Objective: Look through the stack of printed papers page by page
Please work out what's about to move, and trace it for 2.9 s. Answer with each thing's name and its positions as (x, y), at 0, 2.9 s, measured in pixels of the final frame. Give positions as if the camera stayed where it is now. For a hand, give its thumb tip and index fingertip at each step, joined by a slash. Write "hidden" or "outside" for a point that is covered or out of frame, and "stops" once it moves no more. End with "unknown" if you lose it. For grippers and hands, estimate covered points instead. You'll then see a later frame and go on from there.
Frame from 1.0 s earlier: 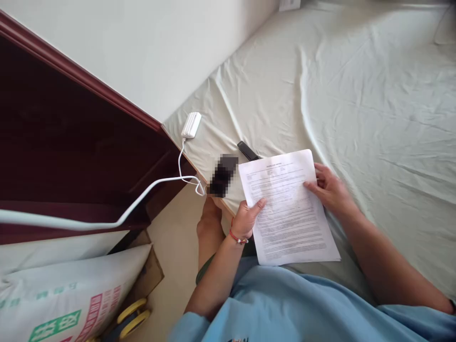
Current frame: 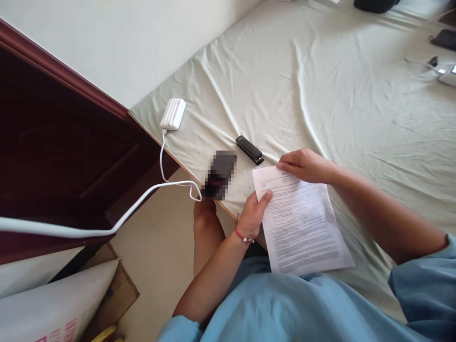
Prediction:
stack of printed white papers: (300, 219) (304, 208)
left hand: (274, 190)/(278, 187) (265, 185)/(264, 198)

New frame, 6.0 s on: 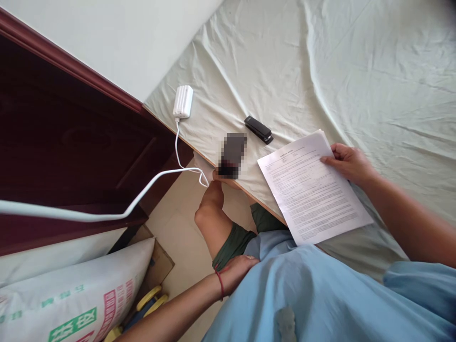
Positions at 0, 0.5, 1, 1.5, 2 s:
stack of printed white papers: (313, 188) (314, 188) (314, 188) (314, 186) (288, 172)
right hand: (320, 160)/(325, 159) (320, 160)/(325, 159) (319, 160)/(324, 158) (323, 157)/(325, 155) (310, 147)/(312, 143)

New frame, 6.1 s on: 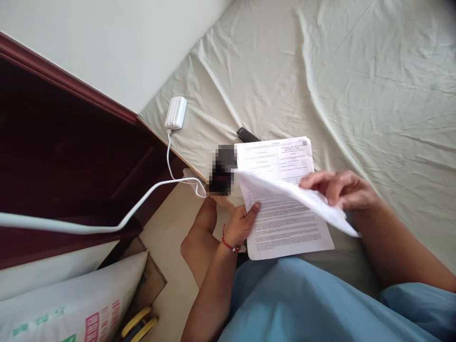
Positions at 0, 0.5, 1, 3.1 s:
right hand: (335, 211)/(332, 207) (323, 156)/(328, 158) (312, 163)/(318, 167) (311, 167)/(314, 165)

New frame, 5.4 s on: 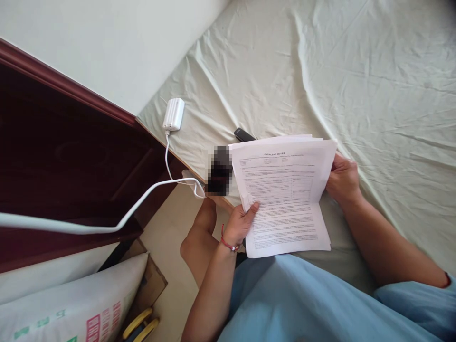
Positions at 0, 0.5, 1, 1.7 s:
stack of printed white papers: (284, 197) (284, 199) (282, 200) (299, 200)
left hand: (261, 202)/(266, 199) (260, 201)/(266, 199) (254, 201)/(259, 196) (257, 194)/(262, 184)

